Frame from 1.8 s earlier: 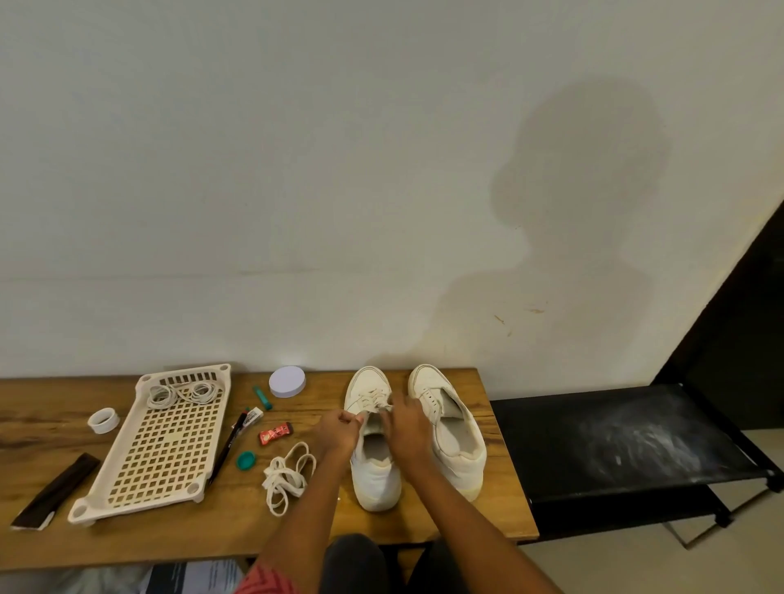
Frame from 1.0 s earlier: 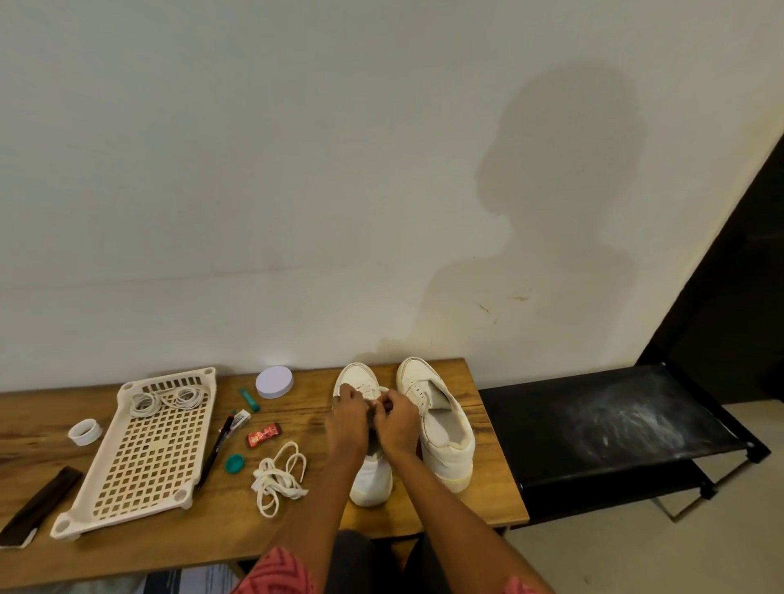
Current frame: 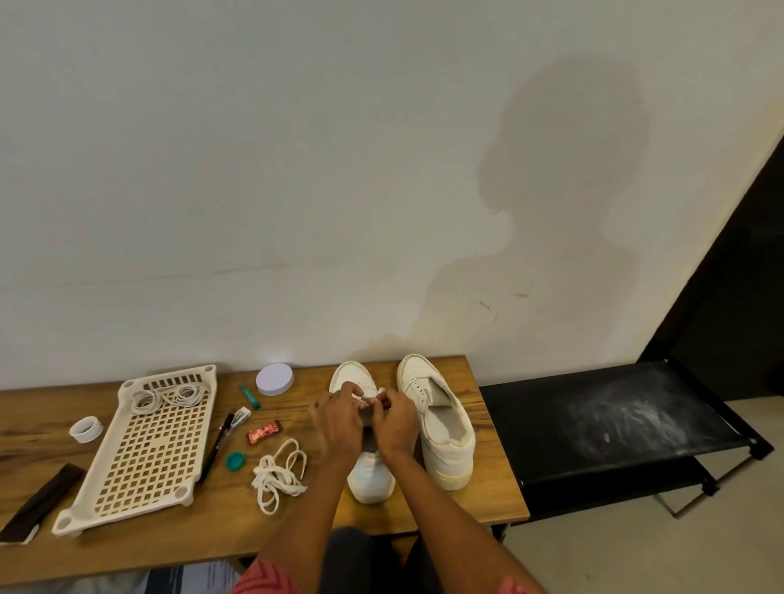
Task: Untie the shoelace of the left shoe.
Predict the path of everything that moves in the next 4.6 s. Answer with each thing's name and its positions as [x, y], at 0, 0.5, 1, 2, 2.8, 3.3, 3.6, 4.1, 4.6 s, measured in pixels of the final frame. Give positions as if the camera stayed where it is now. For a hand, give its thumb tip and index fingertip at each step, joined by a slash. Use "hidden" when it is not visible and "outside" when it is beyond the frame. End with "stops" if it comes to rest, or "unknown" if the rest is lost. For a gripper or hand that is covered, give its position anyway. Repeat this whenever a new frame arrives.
white shoelace: [363, 398] [350, 399] [349, 400] [368, 394] [349, 398] [359, 397] [363, 390] [357, 395] [382, 389]
left hand: [359, 398]/[357, 385] [331, 401]/[314, 373] [332, 403]/[328, 382] [367, 407]/[365, 383] [331, 399]/[320, 391] [345, 402]/[345, 413] [333, 410]/[343, 417] [338, 407]/[344, 420] [332, 410]/[339, 415]
right hand: [377, 397]/[376, 397] [375, 397]/[375, 400] [375, 396]/[377, 398] [373, 396]/[376, 392] [372, 397]/[378, 392] [373, 396]/[379, 391] [343, 425]/[343, 391] [373, 392]/[381, 370] [344, 417]/[340, 390]

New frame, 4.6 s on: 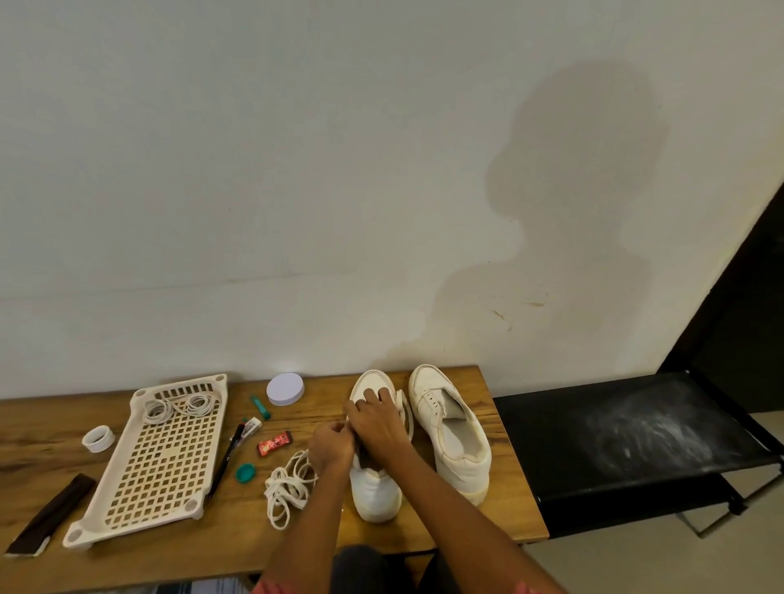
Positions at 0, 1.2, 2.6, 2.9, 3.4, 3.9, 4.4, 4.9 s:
white shoelace: [394, 400] [372, 403] [389, 393] [394, 400] [378, 405] [391, 395] [400, 396] [359, 411]
left hand: [343, 422]/[350, 427] [352, 417]/[356, 436] [353, 418]/[355, 438] [352, 418]/[355, 438] [352, 419]/[354, 439] [385, 410]/[378, 380] [384, 400]/[372, 370] [335, 417]/[316, 408]
right hand: [356, 429]/[352, 402] [386, 388]/[378, 374] [416, 363]/[415, 365] [414, 363]/[422, 359] [389, 405]/[390, 411] [390, 404]/[390, 409] [390, 402]/[391, 404] [389, 406]/[390, 412]

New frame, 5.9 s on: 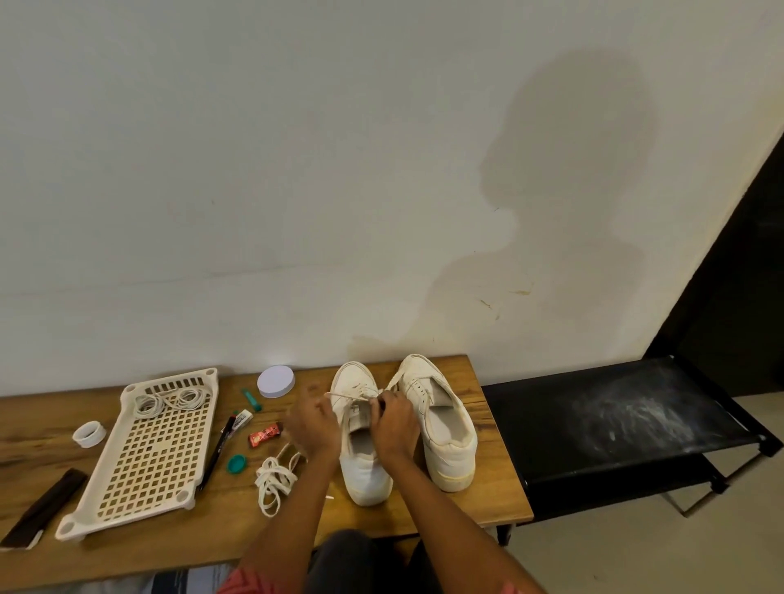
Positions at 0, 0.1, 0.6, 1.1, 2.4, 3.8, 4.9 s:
white shoelace: [349, 396] [326, 407] [367, 392] [343, 393] [330, 420] [381, 394] [367, 390]
left hand: [311, 399]/[303, 390] [280, 412]/[265, 407] [361, 389]/[349, 361] [304, 394]/[298, 385] [298, 415]/[294, 417] [333, 406]/[336, 417] [341, 410]/[336, 422]
right hand: [376, 393]/[380, 395] [376, 393]/[379, 393] [374, 395]/[379, 392] [378, 392]/[382, 389] [366, 402]/[373, 400] [341, 411]/[343, 392] [392, 375]/[386, 362]

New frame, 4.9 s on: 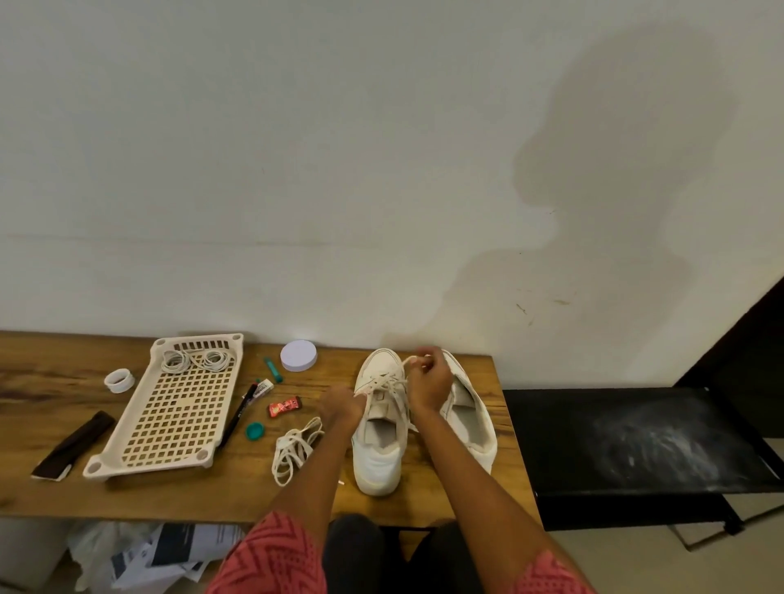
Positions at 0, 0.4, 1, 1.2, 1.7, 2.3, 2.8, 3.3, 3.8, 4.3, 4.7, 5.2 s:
white shoelace: [392, 380] [410, 384] [404, 382] [388, 379] [380, 385] [403, 379] [370, 380] [384, 377] [360, 381] [385, 378] [363, 373] [347, 398]
left hand: [362, 395]/[356, 405] [356, 392]/[358, 403] [363, 394]/[358, 405] [362, 394]/[358, 404] [362, 393]/[357, 405] [397, 377]/[395, 345] [349, 381]/[336, 371] [380, 374]/[377, 348] [323, 378]/[321, 371] [385, 380]/[381, 363] [327, 363]/[321, 355] [391, 381]/[383, 364]
right hand: [419, 368]/[415, 354] [364, 396]/[366, 379] [447, 357]/[440, 350] [400, 376]/[401, 361] [397, 382]/[400, 387] [402, 379]/[404, 378] [397, 380]/[399, 386] [390, 380]/[399, 378] [398, 378]/[403, 378] [390, 382]/[400, 377] [395, 378]/[403, 378] [399, 381]/[404, 379]

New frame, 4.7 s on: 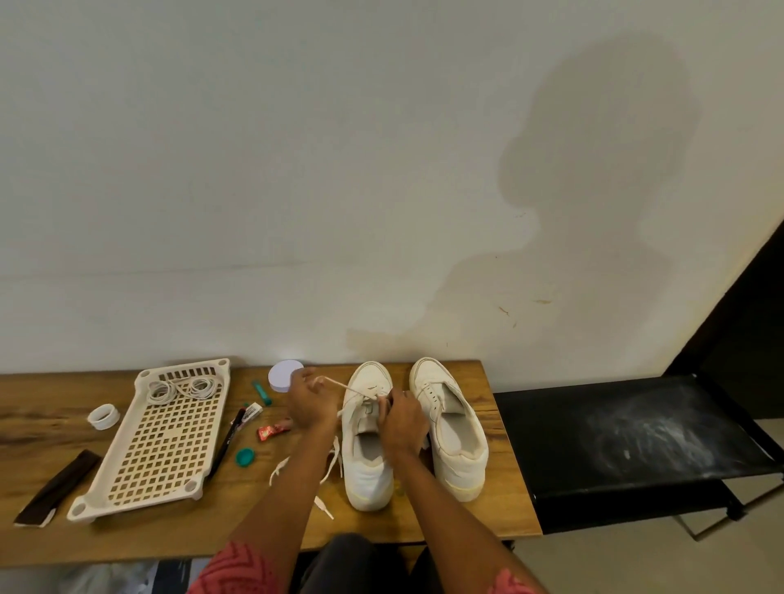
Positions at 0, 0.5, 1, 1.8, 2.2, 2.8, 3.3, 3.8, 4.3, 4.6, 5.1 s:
white shoelace: [349, 388] [336, 415] [338, 384] [373, 393] [362, 393] [397, 400] [368, 392] [397, 397] [396, 391] [395, 397] [385, 380]
left hand: [312, 381]/[306, 374] [379, 394]/[370, 378] [320, 384]/[311, 378] [368, 395]/[362, 397] [353, 398]/[347, 400] [344, 399]/[342, 399] [349, 399]/[345, 407] [345, 400]/[341, 407] [344, 402]/[341, 407] [340, 401]/[341, 404] [344, 395]/[341, 407]
right hand: [382, 391]/[391, 390] [386, 394]/[392, 391] [382, 392]/[390, 391] [374, 399]/[384, 388] [362, 408]/[364, 384] [351, 402]/[351, 375] [375, 383]/[383, 356] [354, 393]/[351, 381] [353, 395]/[348, 377] [353, 426]/[354, 403] [429, 360]/[440, 338]

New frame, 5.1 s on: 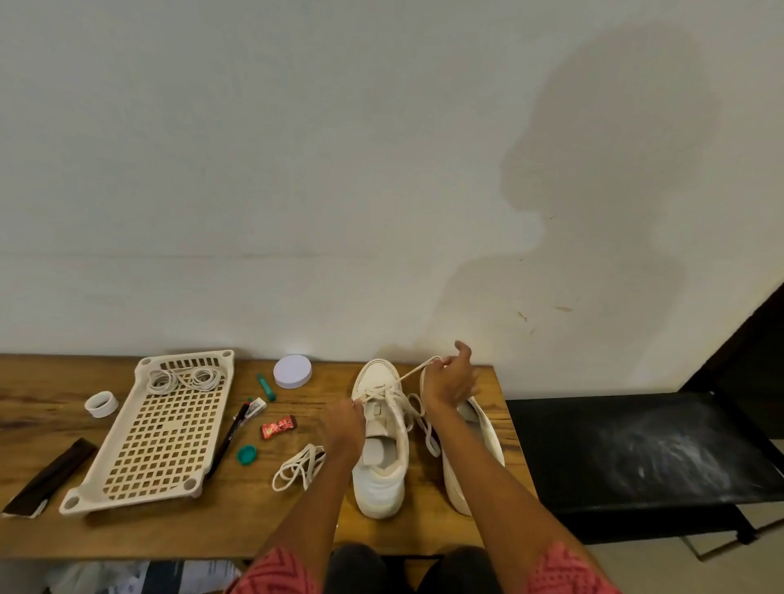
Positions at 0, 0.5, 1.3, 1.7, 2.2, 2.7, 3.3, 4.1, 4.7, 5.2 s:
white shoelace: [397, 383] [406, 392] [381, 390] [387, 390] [402, 379] [371, 394] [382, 390] [381, 390] [370, 390] [363, 380]
left hand: [354, 396]/[350, 408] [349, 403]/[343, 413] [355, 399]/[348, 410] [356, 395]/[352, 406] [396, 400]/[392, 363] [332, 397]/[324, 390] [358, 385]/[361, 372] [369, 386]/[373, 375] [370, 385]/[363, 374] [343, 386]/[337, 376]
right hand: [445, 364]/[457, 342] [361, 392]/[358, 368] [390, 378]/[401, 372] [403, 395]/[398, 407] [403, 392]/[400, 402] stops

